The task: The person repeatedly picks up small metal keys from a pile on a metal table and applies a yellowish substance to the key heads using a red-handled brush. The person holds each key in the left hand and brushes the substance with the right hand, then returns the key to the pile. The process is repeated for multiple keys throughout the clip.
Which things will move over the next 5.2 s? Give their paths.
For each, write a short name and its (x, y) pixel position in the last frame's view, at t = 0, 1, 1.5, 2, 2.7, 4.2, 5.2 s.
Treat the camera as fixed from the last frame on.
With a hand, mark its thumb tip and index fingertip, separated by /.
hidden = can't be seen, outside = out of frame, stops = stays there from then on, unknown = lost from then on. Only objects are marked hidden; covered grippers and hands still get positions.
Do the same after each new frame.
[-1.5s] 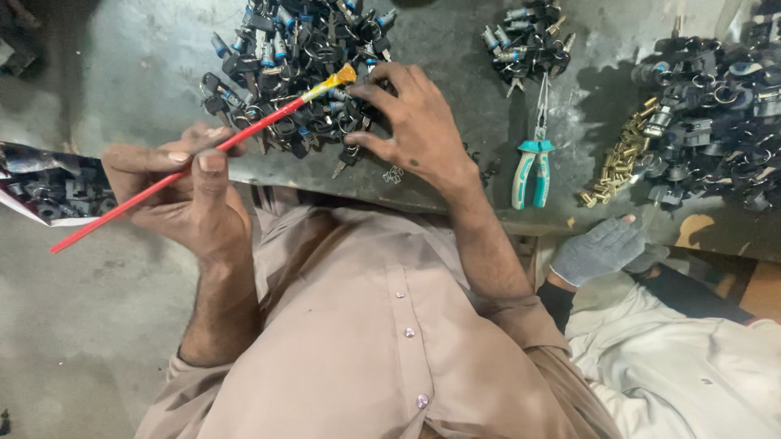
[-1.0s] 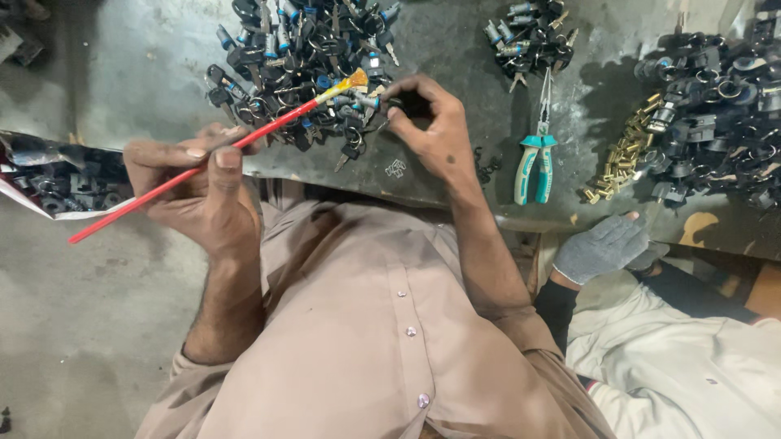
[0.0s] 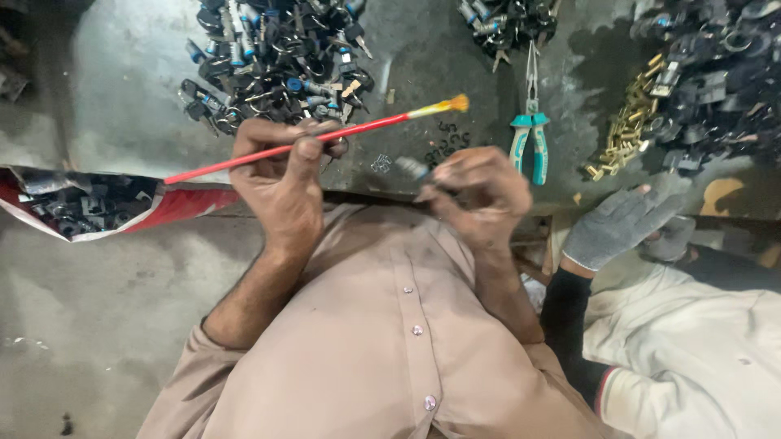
red-handled paintbrush: (317, 140) (323, 199) (328, 204) (333, 215) (351, 213) (341, 210) (302, 188)
lock cylinder with black key: (426, 178) (431, 144) (435, 147) (438, 148) (442, 147) (448, 153) (438, 153)
left hand: (311, 138)/(294, 133) (336, 197)/(309, 204) (345, 210)/(318, 214) (346, 217)/(321, 227) (347, 232)/(341, 236) (349, 216)/(319, 225) (300, 196)/(260, 194)
right hand: (429, 190)/(446, 177) (432, 157)/(456, 159) (434, 160)/(459, 159) (438, 163)/(462, 162) (439, 160)/(465, 160) (442, 171)/(473, 171) (445, 174)/(468, 158)

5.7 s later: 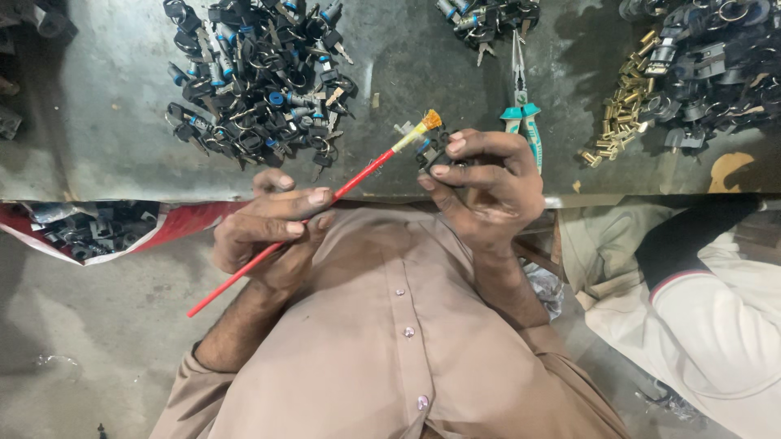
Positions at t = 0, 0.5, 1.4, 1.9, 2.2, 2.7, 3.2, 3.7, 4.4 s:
red-handled paintbrush: (316, 212) (328, 219) (356, 216) (364, 220) (359, 225) (346, 228) (344, 229) (351, 234) (331, 213)
lock cylinder with black key: (427, 145) (432, 150) (427, 157) (432, 156) (438, 152) (442, 152) (444, 151) (440, 153) (437, 153)
left hand: (322, 219)/(289, 223) (341, 223)/(304, 235) (357, 229)/(330, 247) (361, 249)/(349, 260) (357, 250)/(346, 262) (358, 237)/(316, 249) (353, 243)/(319, 253) (354, 247)/(330, 259) (341, 231)/(316, 243)
right hand: (418, 179)/(441, 170) (428, 170)/(441, 182) (423, 181)/(435, 195) (426, 177)/(439, 194) (430, 173)/(442, 192) (432, 173)/(447, 195) (434, 172)/(443, 195) (432, 181)/(434, 198) (434, 177)/(436, 197)

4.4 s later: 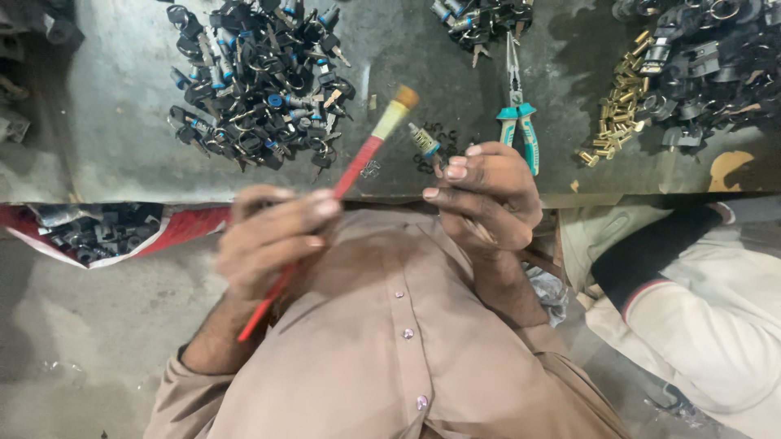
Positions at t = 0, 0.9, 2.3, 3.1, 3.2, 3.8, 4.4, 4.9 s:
red-handled paintbrush: (328, 211) (216, 182) outside (249, 154) (234, 168) (208, 234) (233, 258) (205, 264)
lock cylinder with black key: hidden (345, 95) (453, 158) (438, 162) (433, 166) stops
left hand: (338, 229)/(313, 241) (230, 182)/(204, 191) outside (247, 142)/(229, 146) (253, 157)/(228, 164) (276, 197)/(225, 207) (305, 217)/(255, 225) (265, 222)/(201, 235)
right hand: (431, 175)/(433, 195) (358, 86)/(377, 63) (458, 167)/(472, 160) (441, 177)/(465, 173) (438, 181)/(461, 180) (434, 186)/(450, 187) (431, 190)/(451, 190) (434, 189)/(457, 183)

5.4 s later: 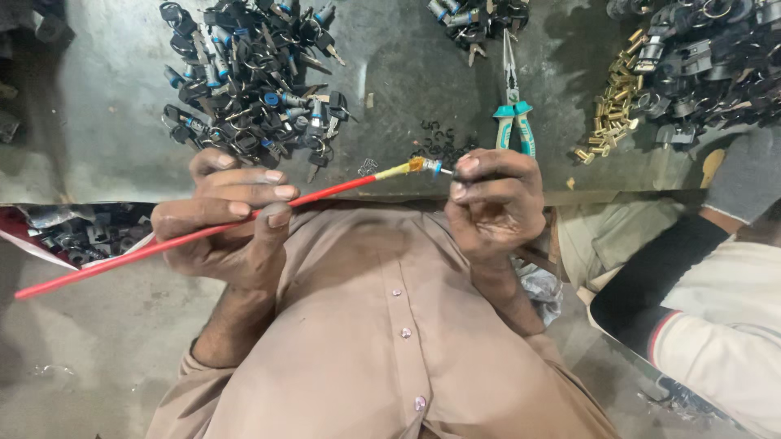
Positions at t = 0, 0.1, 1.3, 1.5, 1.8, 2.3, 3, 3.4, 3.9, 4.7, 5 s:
red-handled paintbrush: (222, 228) (226, 228) (238, 272) (240, 271) (191, 234) (143, 211) (149, 193) (166, 185) (220, 212) (246, 240) (234, 245)
lock cylinder with black key: (442, 168) (442, 167) (447, 171) (447, 168) (480, 110) hidden hidden hidden hidden hidden hidden
lock cylinder with black key: hidden hidden hidden hidden hidden hidden (377, 48) (394, 115) (404, 142) (411, 147) (410, 148)
left hand: (278, 203)/(221, 207) (284, 203)/(225, 206) (311, 235)/(262, 258) (304, 235)/(261, 251) (236, 198)/(177, 215) (145, 210)/(109, 222) (173, 172)/(137, 184) (193, 174)/(153, 180) (248, 200)/(205, 203) (282, 225)/(238, 233) (263, 242)/(231, 241)
right hand: (449, 183)/(463, 189) (453, 183)/(472, 191) (458, 184)/(505, 191) (460, 180)/(504, 187) (492, 119)/(513, 114) (369, 50)/(364, 22) (385, 46)/(377, 22) (407, 114)/(407, 100) (417, 158)/(458, 158) (427, 163)/(482, 165) (424, 166)/(481, 166)

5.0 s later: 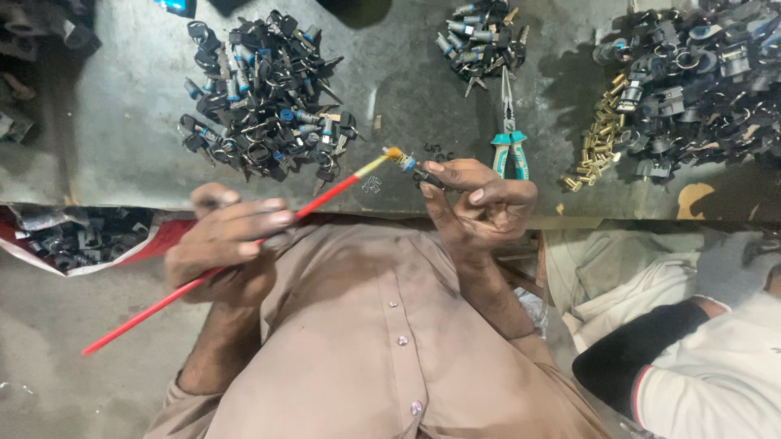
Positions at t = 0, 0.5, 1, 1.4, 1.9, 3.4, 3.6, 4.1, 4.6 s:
red-handled paintbrush: (244, 251) (239, 260) (230, 253) (183, 238) (138, 221) hidden hidden hidden outside
lock cylinder with black key: (415, 168) (418, 168) (421, 168) (492, 50) hidden hidden hidden hidden hidden
lock cylinder with black key: hidden hidden hidden hidden (311, 73) (448, 194) (449, 192) (448, 186) (451, 186)
left hand: (273, 249)/(241, 247) (272, 248)/(251, 257) (267, 239)/(241, 246) (219, 211)/(167, 226) (133, 215)/(97, 235) unknown
right hand: (427, 186)/(481, 188) (428, 186)/(483, 195) (431, 187)/(485, 196) (503, 58)/(533, 55) (319, 90)/(311, 51) (456, 204)/(461, 188) (458, 202)/(464, 186) (456, 195)/(464, 182) (457, 195)/(467, 183)

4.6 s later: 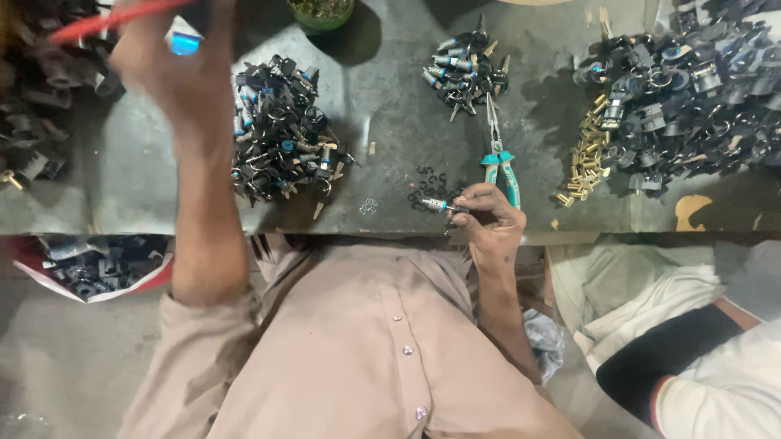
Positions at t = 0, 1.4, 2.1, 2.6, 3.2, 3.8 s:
red-handled paintbrush: (153, 7) (242, 283) (219, 278) (221, 253) stops
lock cylinder with black key: (447, 206) (424, 214) (425, 211) (419, 211) stops
left hand: (210, 4)/(171, 1) (313, 254)/(262, 262) (296, 252)/(245, 255) (283, 234)/(229, 238) (273, 221)/(204, 228) (278, 228)/(210, 238)
right hand: (452, 214)/(461, 202) (425, 225)/(447, 222) (426, 224)/(448, 222) (418, 229)/(439, 227) (413, 235)/(435, 232) (412, 232)/(434, 231)

